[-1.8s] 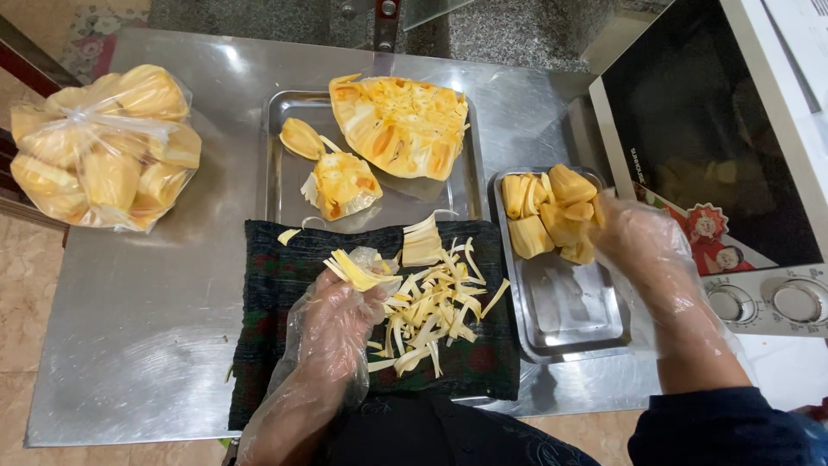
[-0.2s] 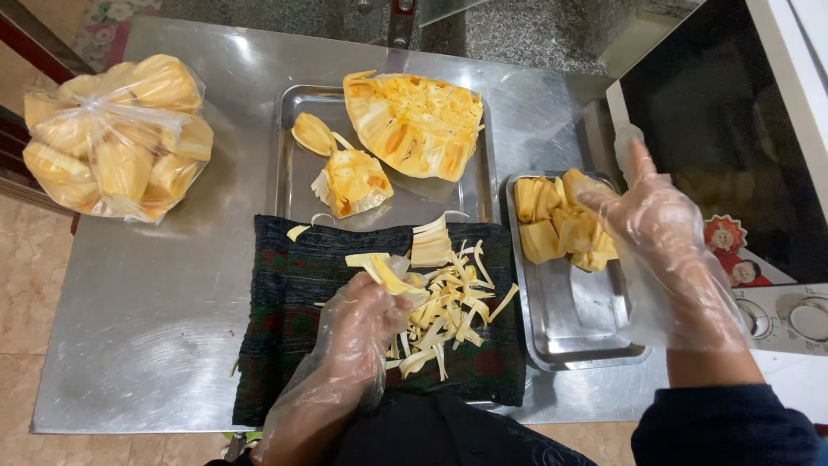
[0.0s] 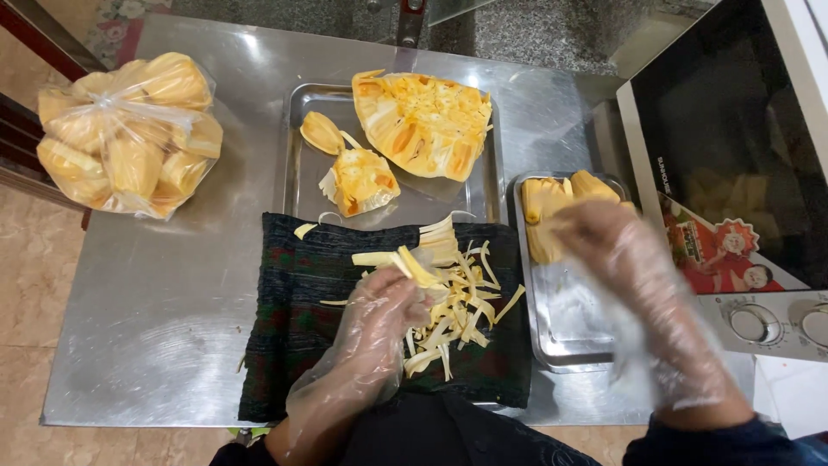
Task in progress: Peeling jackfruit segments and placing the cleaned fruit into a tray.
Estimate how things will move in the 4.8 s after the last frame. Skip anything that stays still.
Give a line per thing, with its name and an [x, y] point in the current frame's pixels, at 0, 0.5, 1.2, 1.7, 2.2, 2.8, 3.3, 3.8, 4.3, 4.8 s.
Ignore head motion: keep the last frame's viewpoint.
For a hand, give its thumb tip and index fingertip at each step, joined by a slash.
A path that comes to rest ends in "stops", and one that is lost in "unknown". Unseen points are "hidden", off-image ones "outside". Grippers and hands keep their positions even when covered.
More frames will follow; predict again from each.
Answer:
yellow jackfruit fibre strip: [415, 268] [433, 277] [450, 283] [450, 284] [447, 296] [583, 210] [591, 221] hidden hidden hidden
left hand: [412, 286]/[418, 269] [437, 298]/[439, 295] [437, 299]/[442, 295] [435, 301]/[439, 276] [434, 288]/[438, 293] [382, 296]/[385, 269] [395, 309]/[382, 315] [401, 310]/[387, 324] [402, 309]/[394, 317] [406, 306]/[399, 309]
right hand: [543, 236]/[543, 221] [446, 295]/[445, 291] [457, 294]/[446, 288] [457, 293]/[446, 286] [448, 311]/[439, 298] [581, 220]/[584, 234] [607, 207]/[616, 219] [622, 199]/[632, 220] [622, 233]/[629, 247] [638, 246]/[634, 244]

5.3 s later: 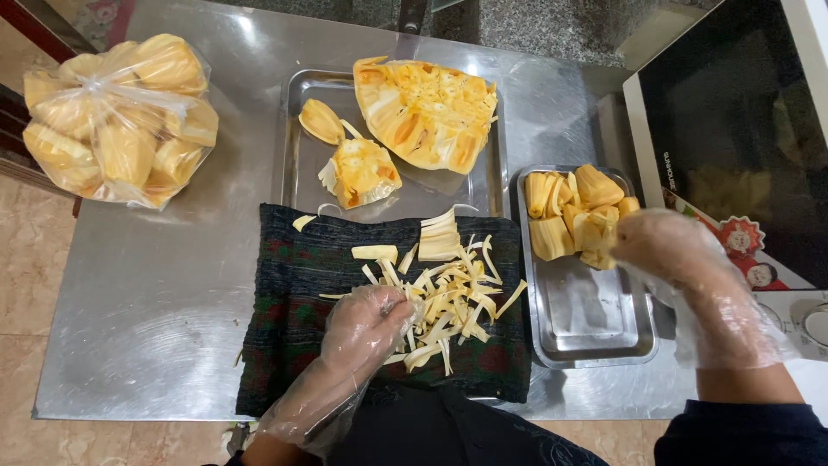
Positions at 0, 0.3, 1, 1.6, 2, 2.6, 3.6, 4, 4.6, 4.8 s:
cut jackfruit segment with white fibres: [439, 237] [439, 237] [439, 237] [439, 237] [439, 237] [439, 237] [461, 218] [426, 263] [400, 267] [387, 258]
left hand: [410, 304]/[403, 313] [415, 302]/[417, 299] [363, 268]/[393, 261] [349, 279]/[398, 259] [299, 265]/[341, 275] [268, 304]/[263, 252] [243, 338]/[252, 294] [390, 335]/[363, 253] [380, 274]/[387, 254] [367, 265]/[382, 244]
right hand: [618, 245]/[626, 254] [542, 241]/[531, 227] [437, 307]/[449, 298] [440, 285]/[461, 286] [486, 303]/[460, 267] [482, 296]/[474, 215] [481, 235]/[473, 215] [458, 265]/[444, 269] [439, 267]/[430, 235] [463, 262]/[466, 216]

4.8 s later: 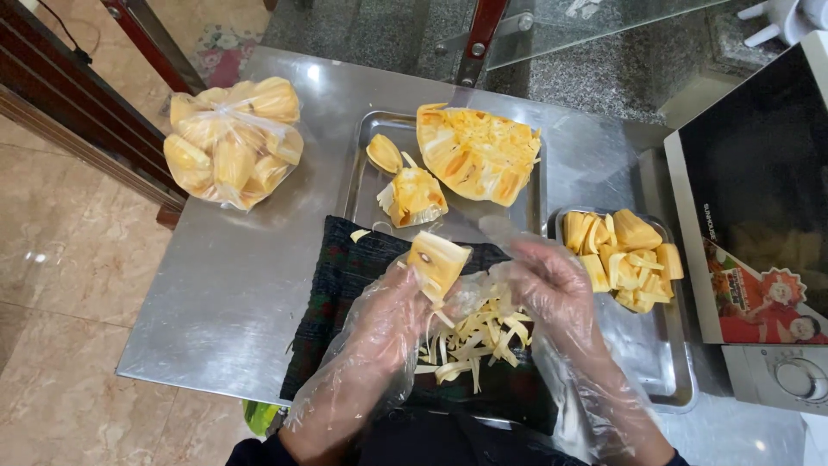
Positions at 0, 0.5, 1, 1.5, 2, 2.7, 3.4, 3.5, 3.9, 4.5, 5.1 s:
cut jackfruit segment with white fibres: [436, 265] [466, 276] [469, 285] [464, 288] [461, 297] [476, 301] [471, 300] [468, 300] [467, 300] [464, 288] [469, 292]
left hand: [421, 264]/[434, 251] [446, 297]/[456, 268] [447, 309]/[464, 281] [450, 309]/[453, 281] [447, 315]/[449, 284] [478, 326]/[488, 290] [476, 330]/[466, 291] [480, 325]/[468, 277] [469, 326]/[472, 280] [474, 314]/[469, 272] [472, 319]/[467, 268]
right hand: [506, 267]/[511, 231] [495, 289]/[489, 266] [502, 289]/[493, 273] [495, 295]/[491, 282] [506, 287]/[504, 264] [490, 305]/[489, 284] [487, 310]/[486, 279] [484, 309]/[485, 282] [481, 311]/[478, 285] [489, 294]/[480, 270] [484, 294]/[491, 294]

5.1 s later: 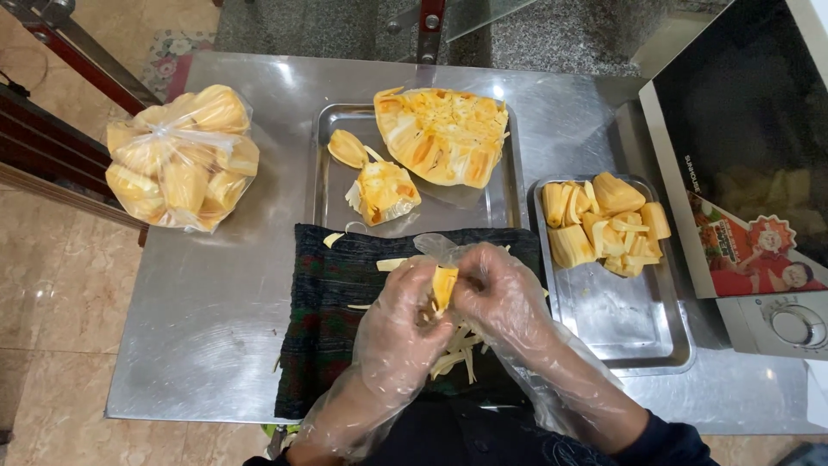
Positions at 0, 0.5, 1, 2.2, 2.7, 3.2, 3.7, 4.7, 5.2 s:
cut jackfruit segment with white fibres: [442, 289] [440, 289] [420, 289] [429, 323] [433, 328] [432, 327] [427, 327] [430, 324] [409, 290]
left hand: [447, 317]/[433, 266] [442, 316]/[429, 265] [418, 297]/[415, 263] [420, 300]/[436, 307] [432, 302]/[442, 310] [427, 299]/[438, 308] [435, 297]/[444, 311] [418, 313]/[438, 304] [383, 270]/[410, 266]
right hand: [457, 290]/[463, 288] [467, 289]/[474, 271] [487, 274]/[482, 256] [443, 295]/[451, 302] [443, 317]/[444, 307] [443, 305]/[442, 303] [439, 296]/[424, 304] [455, 274]/[449, 278] [460, 307]/[446, 270]

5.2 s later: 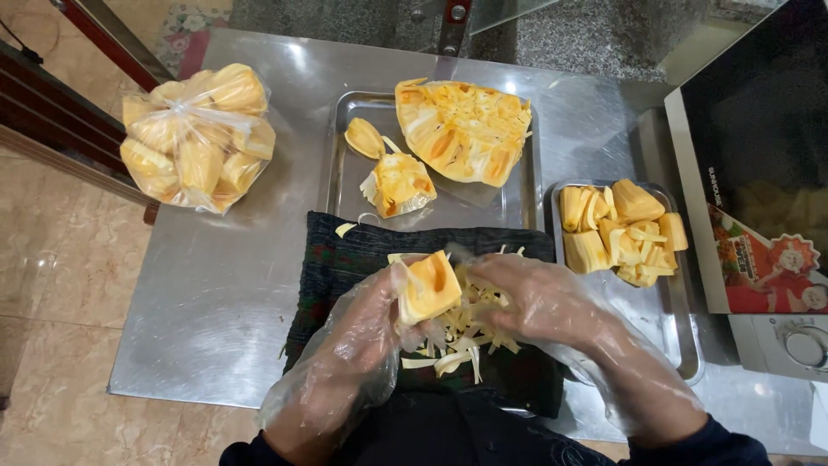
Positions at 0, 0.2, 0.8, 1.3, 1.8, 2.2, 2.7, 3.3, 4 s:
cut jackfruit segment with white fibres: [428, 287] [431, 287] [435, 294] [429, 287] [437, 294] [443, 293] [439, 284] [449, 288] [443, 298]
left hand: [404, 265]/[429, 262] [404, 267]/[436, 262] [423, 288]/[435, 270] [410, 280]/[426, 257] [433, 291]/[438, 260] [435, 286]/[439, 255] [417, 277]/[426, 255] [433, 278]/[437, 251] [423, 281]/[439, 256]
right hand: [479, 307]/[465, 268] [480, 294]/[478, 267] [473, 283]/[480, 285] [479, 302]/[471, 283] [470, 314]/[464, 305] [474, 313]/[475, 310] [496, 309]/[507, 303] [474, 309]/[477, 300] [511, 282]/[512, 284]

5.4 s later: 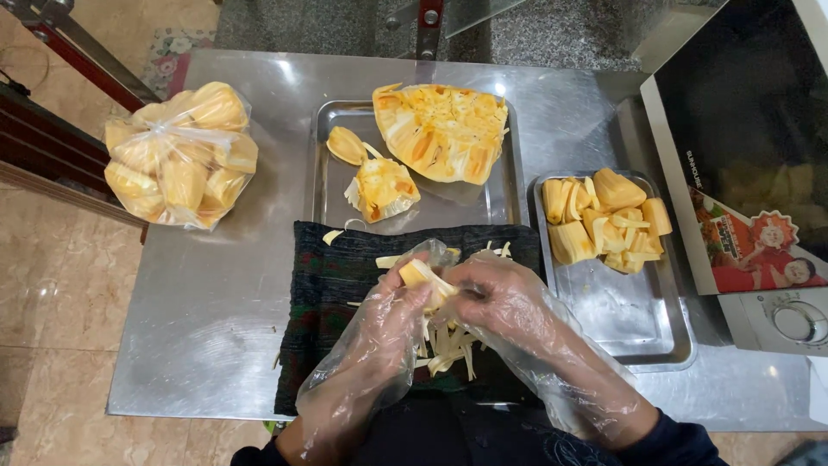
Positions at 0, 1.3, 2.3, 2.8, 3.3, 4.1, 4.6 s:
cut jackfruit segment with white fibres: [427, 283] [425, 283] [415, 281] [422, 286] [413, 283] [437, 287] [446, 299]
left hand: [434, 285]/[433, 254] [434, 302]/[413, 235] [408, 293]/[406, 246] [409, 304]/[407, 247] [396, 301]/[398, 242] [422, 286]/[428, 264] [427, 297]/[446, 280]
right hand: [447, 303]/[442, 282] [446, 292]/[462, 285] [442, 305]/[438, 278] [474, 275]/[466, 271] [486, 296]/[472, 278] [480, 304]/[465, 301] [472, 322]/[469, 310]

